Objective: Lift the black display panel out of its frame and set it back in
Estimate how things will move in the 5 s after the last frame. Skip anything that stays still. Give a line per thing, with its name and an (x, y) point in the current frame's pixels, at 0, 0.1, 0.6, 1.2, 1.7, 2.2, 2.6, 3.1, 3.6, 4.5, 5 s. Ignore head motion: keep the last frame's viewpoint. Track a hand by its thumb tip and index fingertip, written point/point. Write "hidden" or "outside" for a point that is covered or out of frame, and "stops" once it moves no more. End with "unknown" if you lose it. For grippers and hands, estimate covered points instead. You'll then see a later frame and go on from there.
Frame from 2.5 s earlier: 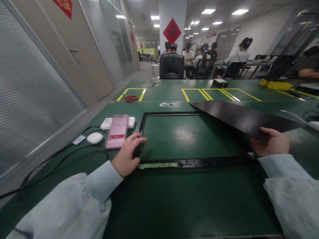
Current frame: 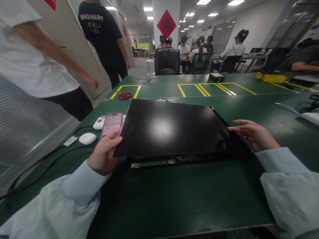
left hand: (127, 138)/(129, 129) (128, 139)/(128, 130) (137, 143)/(133, 134) (138, 142)/(136, 135) (137, 141)/(137, 133) (144, 163)/(141, 137) (142, 160)/(140, 135) stops
right hand: (237, 128)/(234, 123) (236, 128)/(232, 123) (238, 128)/(234, 125) (232, 129)/(231, 128) (232, 130)/(229, 129) (232, 131)/(229, 129) (232, 130)/(230, 128) (229, 133)/(227, 130) (228, 150)/(221, 129) (227, 150)/(222, 131) (227, 149)/(222, 131)

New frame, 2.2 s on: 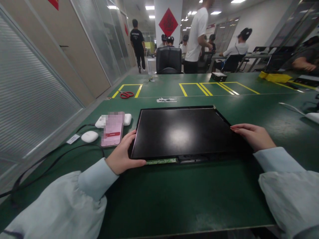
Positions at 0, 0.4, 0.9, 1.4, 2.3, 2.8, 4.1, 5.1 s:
left hand: (146, 161)/(142, 136) (144, 158)/(142, 134) (145, 158)/(141, 134) (145, 157)/(140, 132) (145, 157)/(139, 134) (146, 157)/(141, 133) (144, 152)/(142, 131) (146, 152)/(142, 133)
right hand: (234, 130)/(231, 129) (235, 130)/(232, 128) (231, 133)/(229, 129) (230, 149)/(223, 128) (229, 149)/(224, 130) (229, 149)/(224, 131) (230, 139)/(227, 131) (229, 140)/(226, 131)

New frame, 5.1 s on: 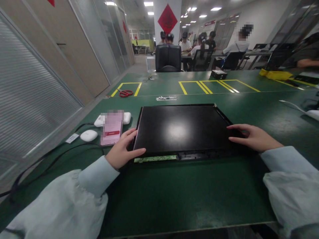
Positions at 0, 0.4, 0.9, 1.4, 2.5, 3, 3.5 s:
left hand: (146, 150)/(141, 131) (142, 143)/(141, 133) (140, 138)/(141, 132) (143, 139)/(144, 134) (137, 145)/(140, 137) (136, 146)/(141, 140) (135, 145)/(140, 137)
right hand: (229, 138)/(226, 129) (229, 138)/(226, 130) (230, 136)/(227, 129) (230, 135)/(228, 129) (231, 133)/(228, 130) (232, 133)/(227, 130) (233, 132)/(229, 129)

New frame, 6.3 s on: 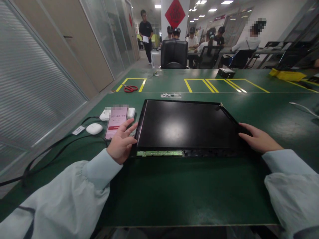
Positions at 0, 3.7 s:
black display panel: (188, 123) (272, 112)
left hand: (138, 141)/(133, 119) (149, 147)/(147, 130)
right hand: (239, 132)/(237, 124) (292, 126)/(302, 120)

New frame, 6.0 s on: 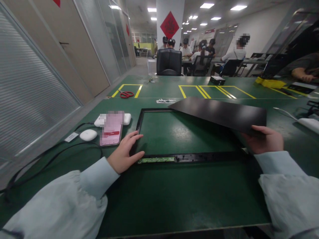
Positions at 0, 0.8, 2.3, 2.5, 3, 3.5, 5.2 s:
black display panel: (222, 114) (194, 128) (190, 127) (190, 127) (189, 127) (189, 127) (185, 130)
left hand: (143, 151)/(143, 136) (141, 143)/(137, 129) (132, 135)/(139, 130) (133, 136)/(140, 131) (133, 138)/(141, 134) stops
right hand: (252, 129)/(256, 120) (250, 132)/(245, 120) unknown

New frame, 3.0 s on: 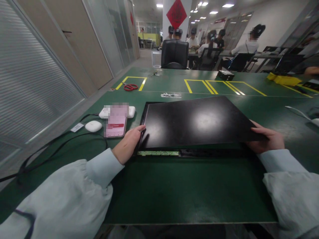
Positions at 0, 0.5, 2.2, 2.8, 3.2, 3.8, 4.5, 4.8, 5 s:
black display panel: (195, 122) (195, 122) (191, 125) stops
left hand: (138, 130)/(145, 127) (138, 130)/(145, 127) (139, 132)/(145, 128) (149, 146)/(148, 132) (149, 146)/(149, 134) stops
right hand: (252, 129)/(246, 117) (250, 129)/(244, 117) (244, 132)/(243, 125) (247, 131)/(246, 124) (248, 130)/(247, 125) (249, 131)/(247, 124) (247, 130)/(246, 124) (247, 130)/(245, 124) (245, 130)/(243, 124)

